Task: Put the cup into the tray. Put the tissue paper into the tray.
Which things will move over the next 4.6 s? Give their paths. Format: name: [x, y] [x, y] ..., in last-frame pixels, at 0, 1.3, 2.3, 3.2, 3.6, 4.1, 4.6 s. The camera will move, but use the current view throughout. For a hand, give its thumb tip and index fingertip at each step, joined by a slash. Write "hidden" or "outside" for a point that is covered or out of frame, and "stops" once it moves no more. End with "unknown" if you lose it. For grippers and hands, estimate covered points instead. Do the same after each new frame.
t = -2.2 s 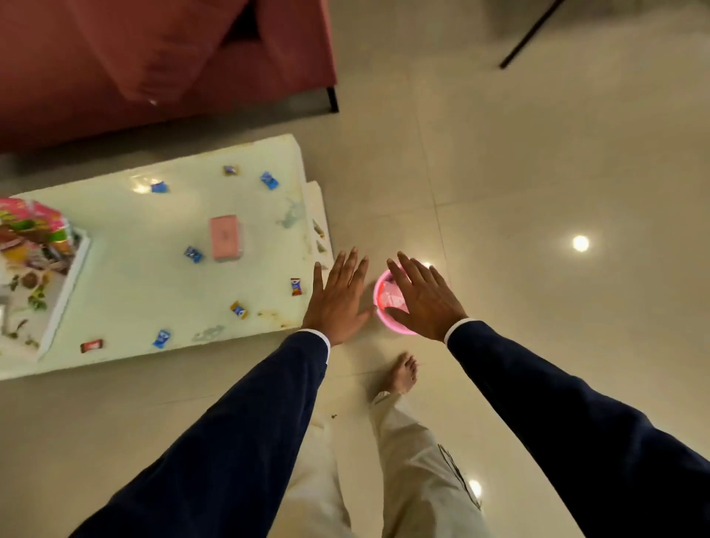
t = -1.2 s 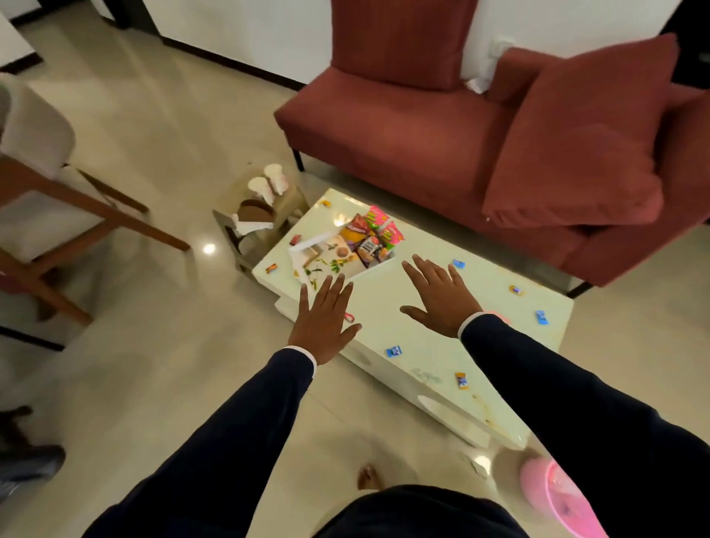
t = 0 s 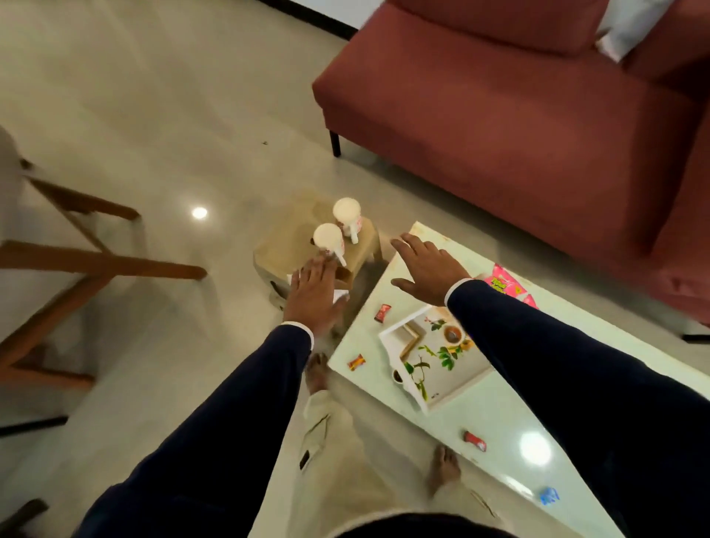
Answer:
white floral mug: [330, 241] [337, 238] [434, 293] [449, 324] stops
white floral mug: [348, 215] [343, 218] [470, 341] [468, 350] [480, 341] [479, 355] [479, 355]
brown napkin holder: [342, 276] [342, 276] [342, 276] [342, 276] [342, 276] [331, 276] [315, 255]
white tissue papers: [337, 295] [337, 295] [337, 295] [337, 295] [337, 295] [337, 295] [324, 286]
left hand: [345, 292]/[333, 257] [344, 249]/[326, 225] [434, 307]/[436, 276] [445, 339]/[465, 314] [436, 327]/[447, 300] [319, 297]/[321, 267] [303, 259]/[299, 254]
right hand: [392, 281]/[396, 241] [341, 228]/[334, 204] [464, 335]/[486, 331] [463, 352]/[487, 341] [462, 333]/[475, 324] [356, 302]/[354, 298] [336, 300]/[341, 297]

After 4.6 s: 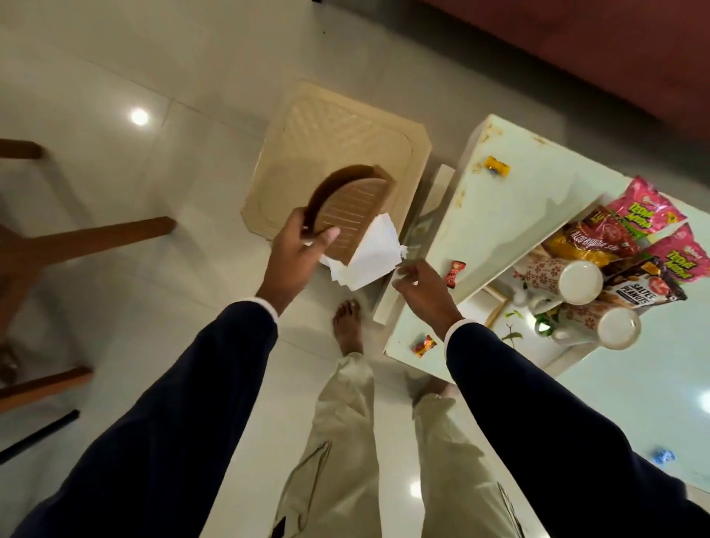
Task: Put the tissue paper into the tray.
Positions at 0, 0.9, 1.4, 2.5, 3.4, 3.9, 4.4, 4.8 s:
brown napkin holder: [348, 211] [295, 268] [365, 274] [523, 357] [519, 347] [500, 330] [520, 331] [548, 351]
white tissue papers: [368, 255] [385, 253] [492, 257] [589, 361] [536, 344] [511, 327] [521, 333] [540, 351]
left hand: [337, 230]/[325, 218] [283, 280]/[273, 275] [363, 293]/[349, 263] [546, 375]/[544, 339] [533, 365]/[541, 330] [500, 335]/[523, 311] [499, 344]/[529, 306] [538, 381]/[569, 338]
right hand: [395, 279]/[400, 272] [388, 252]/[404, 249] [492, 262]/[497, 251] [629, 387]/[626, 369] [565, 382]/[575, 351] [539, 364]/[548, 336] [578, 379]/[594, 352] [632, 417]/[640, 381]

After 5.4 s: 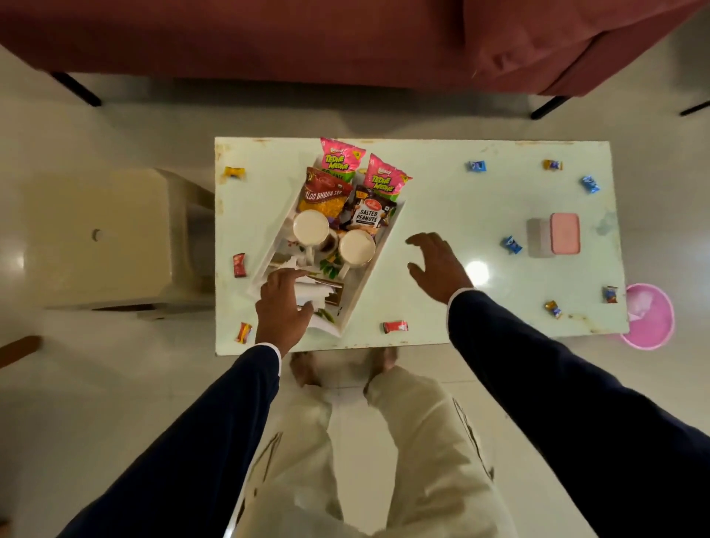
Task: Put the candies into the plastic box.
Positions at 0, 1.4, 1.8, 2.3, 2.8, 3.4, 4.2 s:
white serving tray: [330, 246] [371, 232] [385, 229] stops
clear plastic box: [558, 235] [558, 235] [558, 235] [558, 235] [558, 235] [550, 232] [534, 267]
pink box lid: [566, 233] [566, 233] [566, 233] [566, 233] [566, 233] [559, 227] [577, 270]
left hand: [310, 306]/[305, 275] [293, 259]/[294, 247] [302, 236]/[305, 226] [300, 239]/[295, 225] [428, 258]/[441, 249] [506, 260]/[528, 261] [555, 238]/[548, 246]
right hand: [413, 266]/[411, 244] [461, 261]/[455, 248] [459, 277]/[459, 266] [454, 272]/[457, 271] [500, 279]/[494, 270] [545, 244]/[576, 228] [600, 273]/[567, 269]

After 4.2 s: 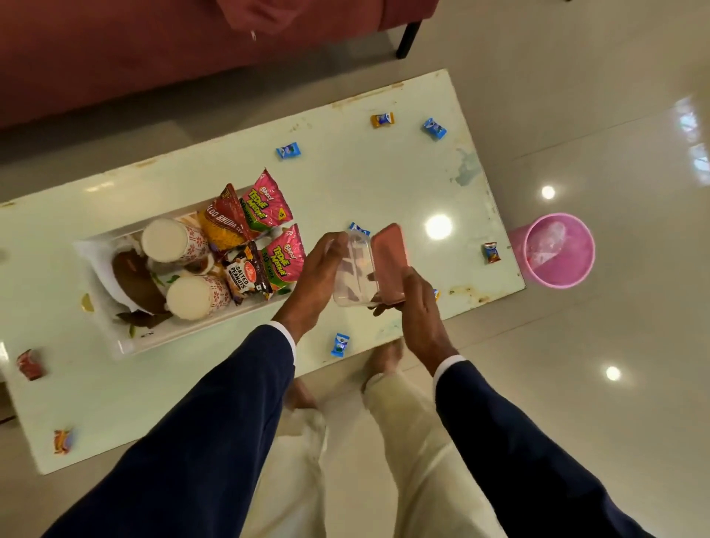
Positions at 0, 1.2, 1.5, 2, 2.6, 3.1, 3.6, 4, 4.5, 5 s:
clear plastic box: [355, 268] [407, 216] [398, 206] stops
pink box lid: [389, 264] [446, 207] stops
yellow wrapped candy: outside outside outside outside outside outside [21, 311] [208, 267] [440, 221] [395, 194]
red wrapped candy: [30, 364] [30, 364] [30, 364] [30, 364] [30, 364] [25, 361] [12, 359] [122, 289] [396, 220] [401, 209]
left hand: [345, 235]/[356, 240] [390, 221]/[384, 203] [397, 224]/[381, 204] [316, 257]/[324, 232] [1, 381]/outside [18, 364]/[11, 364] [15, 361]/[4, 353] [136, 296]/[114, 290] [399, 224]/[398, 212] [406, 211]/[401, 198]
right hand: [400, 270]/[374, 268] [428, 214]/[425, 200] [416, 201]/[419, 191] [349, 237]/[343, 212] [18, 310]/outside outside outside [185, 274]/[184, 264] [448, 217]/[445, 213] [443, 198]/[444, 195]

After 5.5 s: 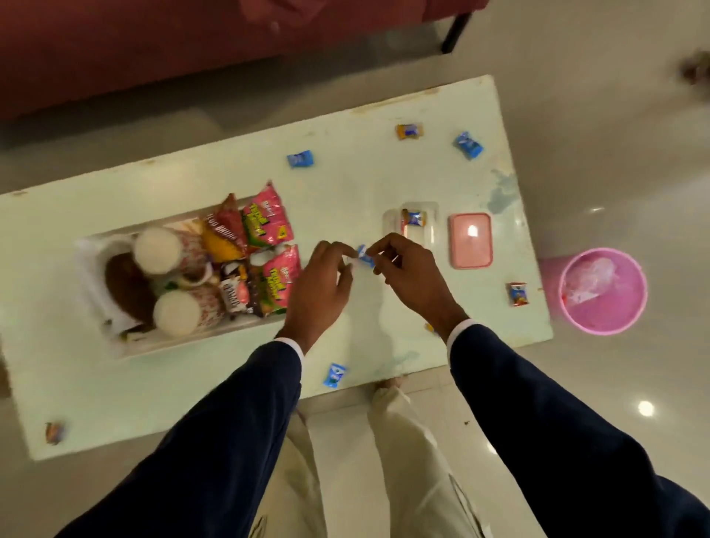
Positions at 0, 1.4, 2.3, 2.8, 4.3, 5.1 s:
orange wrapped candy: [54, 433] [87, 411] [354, 264] [416, 235] hidden hidden
red wrapped candy: hidden [240, 386] [398, 268] [427, 238] [427, 238] hidden
blue wrapped candy: [335, 375] [335, 375] [335, 375] hidden [322, 353] [415, 245]
blue wrapped candy: [365, 256] [365, 256] [365, 256] hidden hidden [424, 246]
left hand: [345, 266]/[353, 255] [84, 418]/[84, 406] [353, 274]/[353, 262] [412, 242]/[407, 229] [314, 345]/[312, 343] [402, 241]/[414, 223]
right hand: [381, 259]/[372, 258] [215, 407]/[214, 381] [393, 283]/[398, 285] [458, 253]/[459, 248] [368, 285]/[353, 264] [441, 242]/[447, 236]

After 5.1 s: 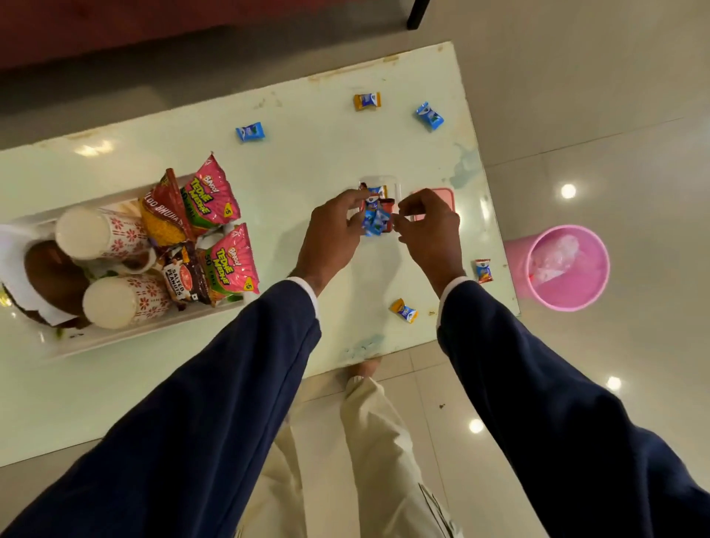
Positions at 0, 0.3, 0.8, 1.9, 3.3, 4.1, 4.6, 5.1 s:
blue wrapped candy: [251, 132] [251, 132] [266, 136] hidden hidden hidden hidden hidden
blue wrapped candy: [429, 115] [429, 115] [429, 115] [429, 115] [429, 115] [428, 117] [393, 183] hidden
gold and blue wrapped candy: [404, 311] [404, 311] [404, 311] [404, 311] [374, 218] hidden hidden hidden
brown and blue wrapped candy: [483, 270] [483, 270] [483, 270] [483, 270] [466, 266] hidden hidden hidden
left hand: [355, 217]/[368, 198] [287, 189]/[299, 175] [258, 144]/[256, 122] [349, 201]/[352, 191] [383, 225]/[374, 206] [350, 261]/[333, 200] [350, 261]/[333, 201] [352, 212]/[341, 173]
right hand: [397, 216]/[403, 210] [393, 199]/[389, 196] [387, 129]/[381, 113] [423, 200]/[424, 196] [463, 269]/[460, 266] [434, 141]/[435, 111] [396, 187]/[385, 172] [405, 233]/[448, 204]

